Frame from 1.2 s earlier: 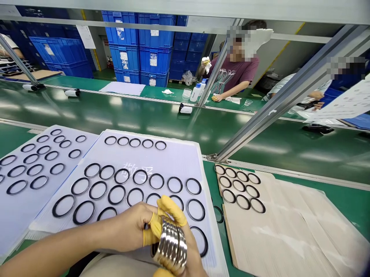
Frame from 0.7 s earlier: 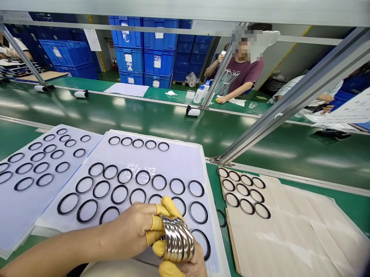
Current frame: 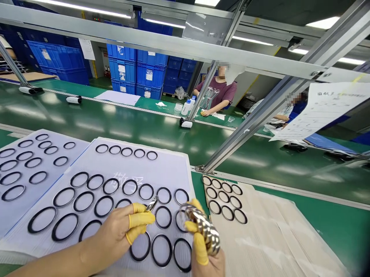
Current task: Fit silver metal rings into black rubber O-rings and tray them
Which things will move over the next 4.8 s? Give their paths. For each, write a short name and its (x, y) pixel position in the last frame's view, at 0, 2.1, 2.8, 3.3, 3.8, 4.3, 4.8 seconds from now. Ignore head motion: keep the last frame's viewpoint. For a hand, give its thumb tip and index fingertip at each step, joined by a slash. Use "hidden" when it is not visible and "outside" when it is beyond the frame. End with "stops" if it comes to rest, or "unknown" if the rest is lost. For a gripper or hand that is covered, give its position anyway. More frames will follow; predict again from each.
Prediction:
stack of silver metal rings: (202, 229) (163, 156) (175, 157) (93, 156) (107, 158) hidden hidden
right hand: (193, 228)/(190, 218) (164, 159)/(161, 159) (173, 151)/(170, 155) (90, 162)/(92, 163) (102, 163)/(107, 158) (120, 166)/(118, 164) (91, 186)/(86, 194)

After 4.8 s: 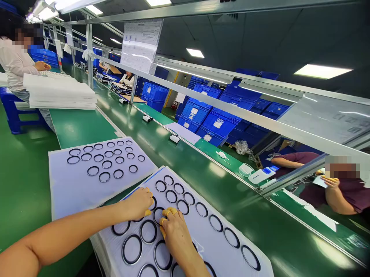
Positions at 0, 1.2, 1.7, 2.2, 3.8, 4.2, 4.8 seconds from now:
stack of silver metal rings: hidden hidden hidden (205, 262) hidden outside outside
black-rimmed metal ring: (190, 252) (190, 252) (190, 252) (173, 232) outside outside hidden
black-rimmed metal ring: (200, 250) (200, 250) (200, 250) (200, 250) hidden hidden (215, 275)
left hand: (150, 212)/(148, 211) (183, 242)/(182, 255) (184, 246)/(178, 259) (166, 234)/(169, 239) (212, 271)/(197, 275) outside (207, 276)/outside

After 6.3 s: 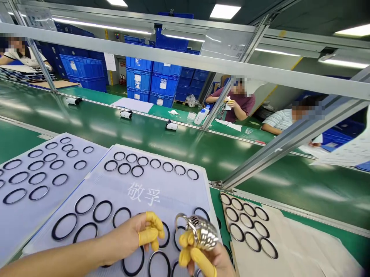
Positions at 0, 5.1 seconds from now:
stack of silver metal rings: (199, 232) outside
left hand: (165, 232)/(161, 235) (167, 268)/(176, 272)
right hand: (189, 247)/(183, 236) outside

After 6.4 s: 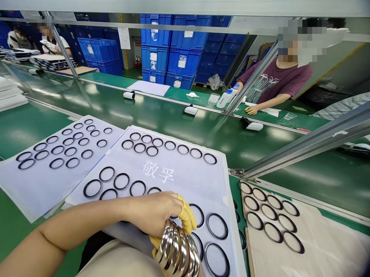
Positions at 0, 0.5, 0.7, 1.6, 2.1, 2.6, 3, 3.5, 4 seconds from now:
stack of silver metal rings: (178, 251) (181, 254) (185, 254) (191, 251) (186, 252) (179, 240) (182, 239) (187, 243) (184, 238)
left hand: (177, 237)/(183, 241) (178, 239)/(187, 244) (175, 232)/(185, 228) outside (187, 246)/(170, 259) (174, 236)/(158, 238) (179, 234)/(166, 243) (167, 236)/(161, 245) outside
right hand: (168, 255)/(164, 231) (152, 260)/(148, 250) (150, 267)/(148, 246) (165, 238)/(159, 216) outside/(172, 213) outside/(156, 220) outside/(158, 241) outside/(160, 248) (150, 276)/(152, 221)

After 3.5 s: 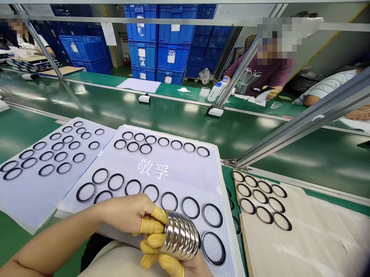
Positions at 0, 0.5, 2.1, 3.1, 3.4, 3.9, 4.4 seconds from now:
left hand: (162, 231)/(156, 241) outside (179, 240)/(167, 246) (161, 228)/(162, 236) (161, 224)/(158, 234) (162, 225)/(152, 232) (164, 235)/(171, 265)
right hand: (162, 272)/(153, 244) (147, 272)/(147, 218) (173, 255)/(167, 205) (162, 253)/(169, 201) (161, 256)/(152, 230) (165, 257)/(156, 240) (150, 276)/(152, 218)

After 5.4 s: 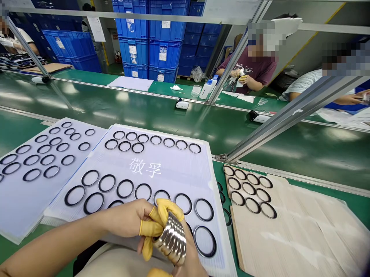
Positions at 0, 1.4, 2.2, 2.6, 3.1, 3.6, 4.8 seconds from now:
stack of silver metal rings: (172, 239) (168, 232) (176, 229) (167, 226) (167, 218) (168, 219) (172, 235)
left hand: (170, 235)/(154, 246) (136, 236)/(133, 239) (161, 228)/(166, 245) (163, 218)/(151, 228) (159, 217)/(153, 220) (159, 217)/(151, 219) (167, 232)/(156, 243)
right hand: outside/(162, 204) (146, 259)/(142, 224) (165, 259)/(159, 198) outside/(164, 199) (160, 259)/(145, 235) outside/(148, 225) outside/(162, 200)

